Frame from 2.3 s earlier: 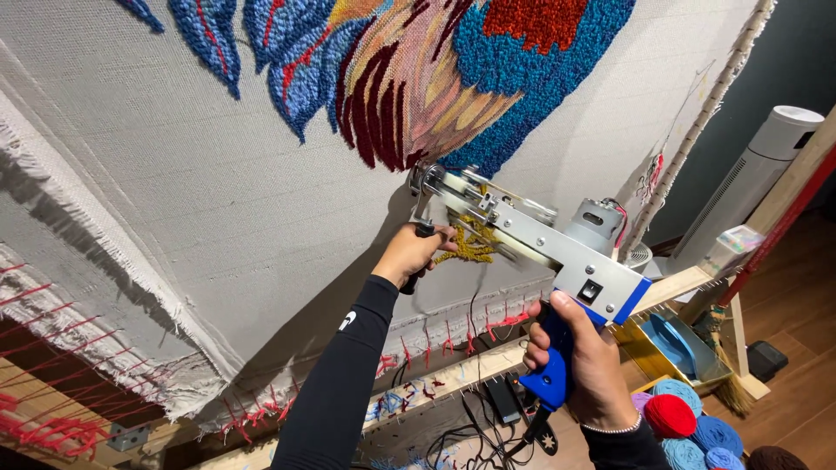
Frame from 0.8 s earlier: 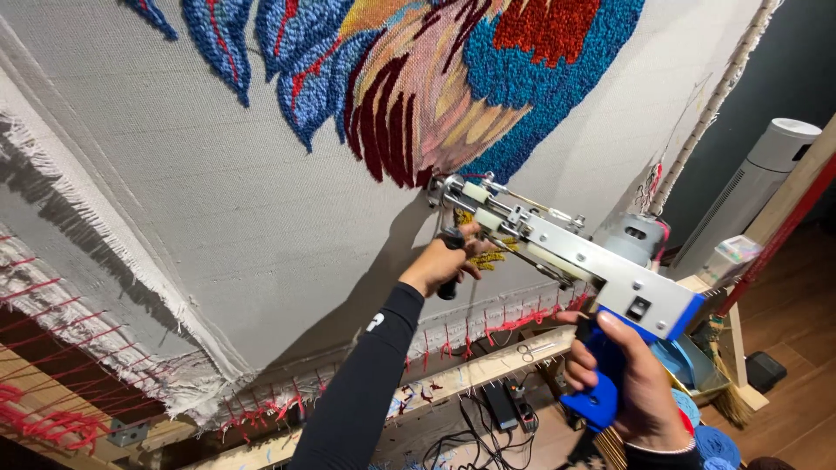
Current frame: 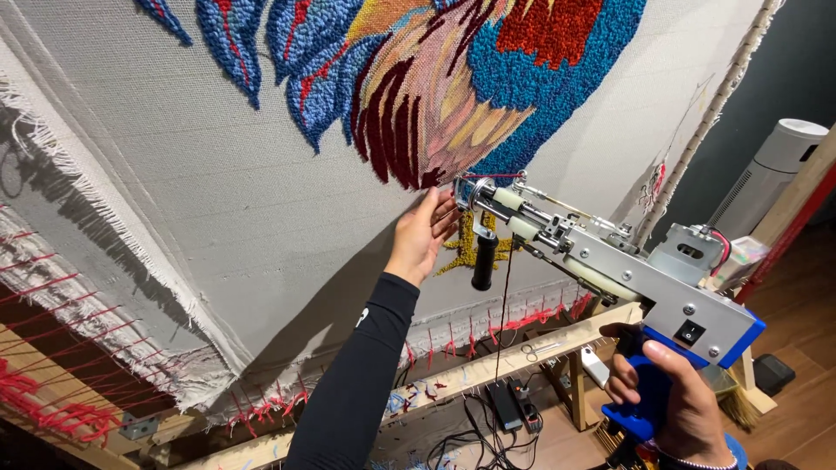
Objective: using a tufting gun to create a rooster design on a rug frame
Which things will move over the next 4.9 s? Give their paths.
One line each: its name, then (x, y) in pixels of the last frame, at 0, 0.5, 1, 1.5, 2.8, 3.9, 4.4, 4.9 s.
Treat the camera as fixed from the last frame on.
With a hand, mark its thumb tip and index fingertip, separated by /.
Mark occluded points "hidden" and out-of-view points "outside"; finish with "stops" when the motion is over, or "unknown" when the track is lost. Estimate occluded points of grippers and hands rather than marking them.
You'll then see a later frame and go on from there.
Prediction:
tufting gun with blue handle: (620, 281) (605, 282) (598, 280) (583, 273) (548, 246) (623, 277) (601, 276) (561, 255)
left hand: (430, 192)/(451, 196) (481, 274)/(490, 245) (495, 265)/(497, 272) (488, 257)/(493, 263) (459, 225)/(461, 229) (512, 256)/(519, 261) (491, 264)/(503, 265) (470, 242)/(479, 243)
right hand: (653, 345)/(623, 338) (631, 345)/(588, 334) (623, 341)/(580, 331) (607, 335)/(568, 326) (551, 301)/(526, 303) (635, 354)/(599, 336) (614, 349)/(581, 333) (570, 325)/(544, 308)

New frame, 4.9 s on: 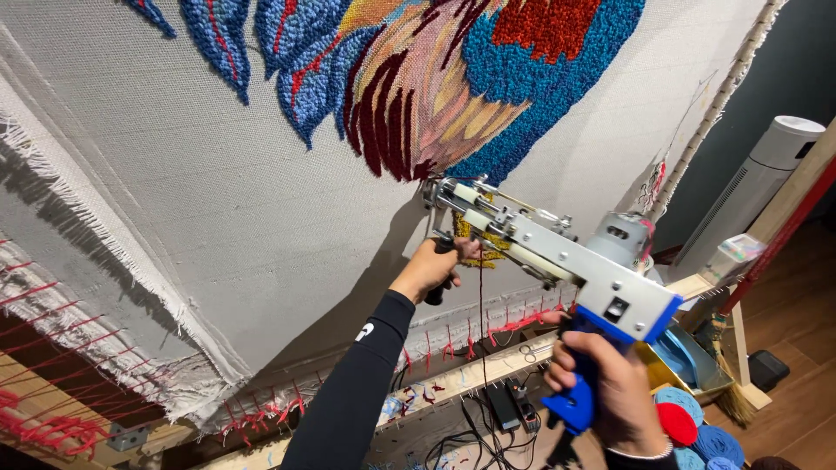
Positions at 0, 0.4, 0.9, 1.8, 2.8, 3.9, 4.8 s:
tufting gun with blue handle: (562, 261) (546, 254) (548, 250) (557, 245) (568, 247) (633, 289) (593, 278)
left hand: (467, 247)/(477, 248) (454, 234)/(458, 234) (457, 227)/(459, 231) (459, 227)/(460, 236) (469, 226)/(469, 235) (513, 263)/(523, 264) (480, 269)/(494, 269)
right hand: (573, 336)/(545, 318) (547, 323)/(530, 320) (546, 317)/(527, 313) (553, 314)/(533, 307) (565, 317)/(547, 311) (646, 368)/(624, 365) (605, 353)/(573, 334)

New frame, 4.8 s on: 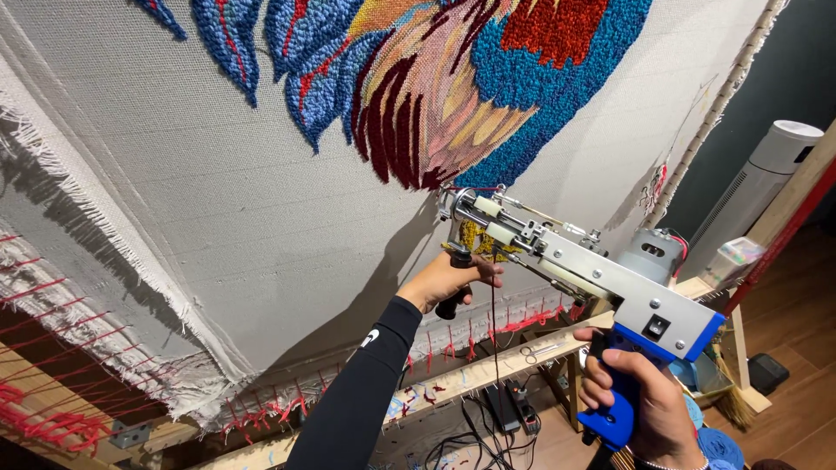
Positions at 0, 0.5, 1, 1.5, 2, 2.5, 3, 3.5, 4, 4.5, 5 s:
tufting gun with blue handle: (598, 281) (586, 275) (607, 286) (574, 268) (547, 253) (554, 250) (561, 251) (568, 249) (582, 254) (655, 287) (680, 288)
left hand: (484, 270)/(498, 271) (486, 256)/(494, 260) (491, 268)/(504, 270) (480, 248)/(488, 254) (456, 235)/(471, 236) (461, 229)/(467, 236) (466, 230)/(468, 236) (470, 223)/(476, 231) (482, 226)/(486, 230) (537, 244)/(539, 246) (457, 177)/(466, 179)
right hand: (610, 356)/(578, 336) (596, 350)/(570, 330) (622, 358)/(588, 339) (583, 341)/(557, 320) (547, 321)/(532, 319) (552, 316)/(533, 311) (557, 314)/(539, 309) (563, 315)/(547, 311) (581, 324)/(554, 312) (664, 365)/(620, 339) (680, 366)/(665, 373)

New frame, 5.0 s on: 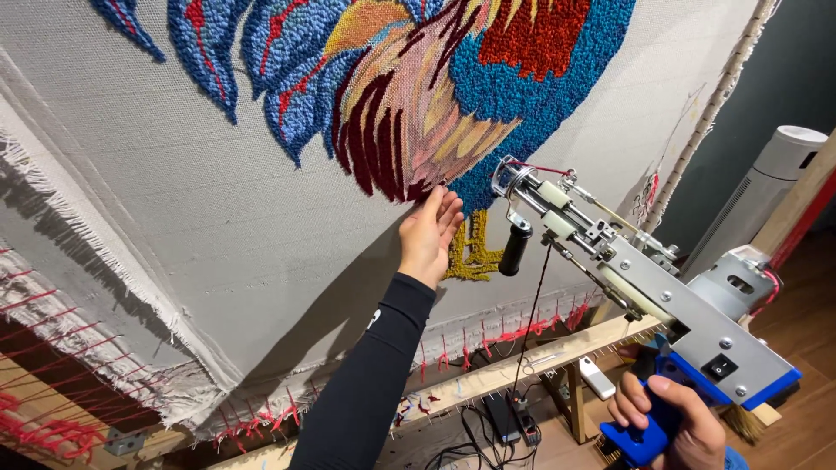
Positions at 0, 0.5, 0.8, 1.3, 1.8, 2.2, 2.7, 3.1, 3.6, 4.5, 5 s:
tufting gun with blue handle: (660, 300) (662, 302) (659, 302) (658, 304) (653, 305) (645, 307) (633, 315) (618, 314) (602, 312) (596, 312) (590, 307)
left hand: (437, 190)/(446, 192) (455, 208)/(457, 212) (436, 195)/(440, 197) (458, 219)/(458, 225) (419, 207)/(414, 200) (429, 232)/(424, 230) (423, 213)/(417, 210) (478, 282)/(465, 247) (493, 287)/(493, 297) (477, 307)/(474, 310) (486, 304)/(481, 302)
right hand: (661, 381)/(646, 388) (664, 385)/(624, 354) (663, 387)/(623, 354) (663, 389)/(621, 355) (661, 390)/(618, 357) (653, 391)/(613, 358) (644, 397)/(606, 368) (635, 396)/(597, 369) (621, 388)/(585, 364) (619, 389)/(583, 364) (610, 385)/(576, 360)

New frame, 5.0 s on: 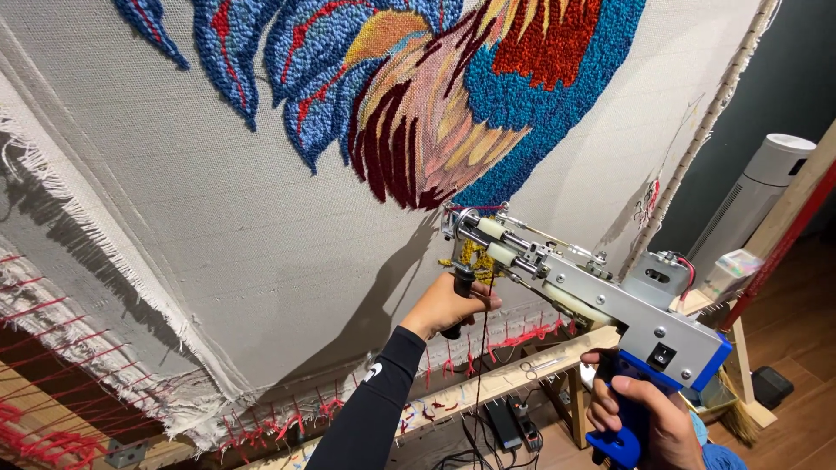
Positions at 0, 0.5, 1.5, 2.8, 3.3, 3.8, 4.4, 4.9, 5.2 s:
tufting gun with blue handle: (601, 307) (588, 297) (537, 270) (558, 264) (564, 261) (569, 255) (574, 253) (584, 254) (636, 282)
left hand: (498, 305)/(492, 303) (490, 293)/(483, 292) (437, 244)/(431, 253) (447, 236)/(435, 240) (452, 234)/(438, 230) (457, 229)/(446, 235) (464, 225)/(443, 229) (479, 226)/(460, 234) (516, 257)/(521, 230)
right hand: (622, 382)/(587, 359) (603, 369)/(572, 347) (536, 339)/(516, 331) (550, 328)/(533, 323) (556, 322)/(538, 317) (562, 322)/(542, 314) (568, 322)/(546, 313) (581, 324)/(555, 310) (649, 361)/(608, 338)

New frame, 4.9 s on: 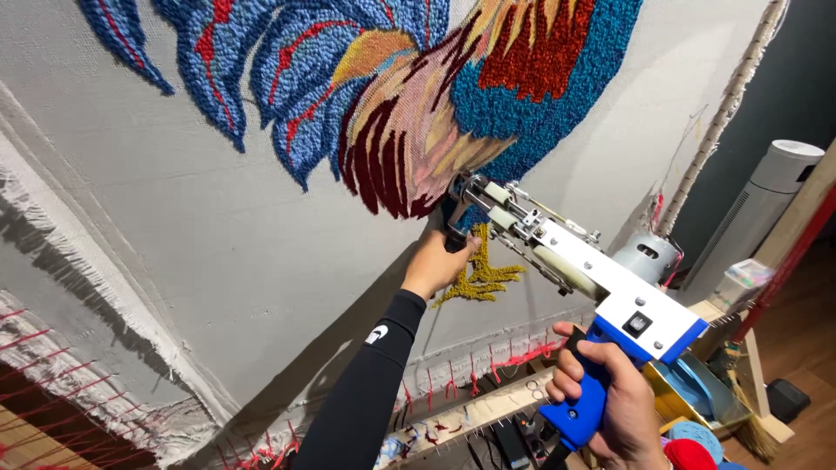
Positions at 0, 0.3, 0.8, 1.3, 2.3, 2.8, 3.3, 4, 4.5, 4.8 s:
tufting gun with blue handle: (588, 272) (642, 301) (668, 323) (691, 337) (621, 315) (426, 276) (327, 323) (408, 330) (548, 310) (613, 307)
left hand: (479, 243)/(460, 250) (517, 274)/(522, 246) (557, 283)/(558, 278) (578, 297)/(579, 296) (497, 311)/(496, 311) (346, 316)/(347, 316) (270, 372)/(273, 372) (334, 360)/(332, 364) (439, 312)/(440, 313) (492, 297)/(497, 289)
right hand: (586, 346)/(559, 331) (658, 385)/(615, 359) (691, 414)/(653, 385) (714, 423)/(681, 397) (684, 386)/(680, 388) (505, 445)/(518, 452) (690, 227)/(689, 230) (622, 290)/(612, 277) (602, 358)/(576, 352) (647, 361)/(628, 362)

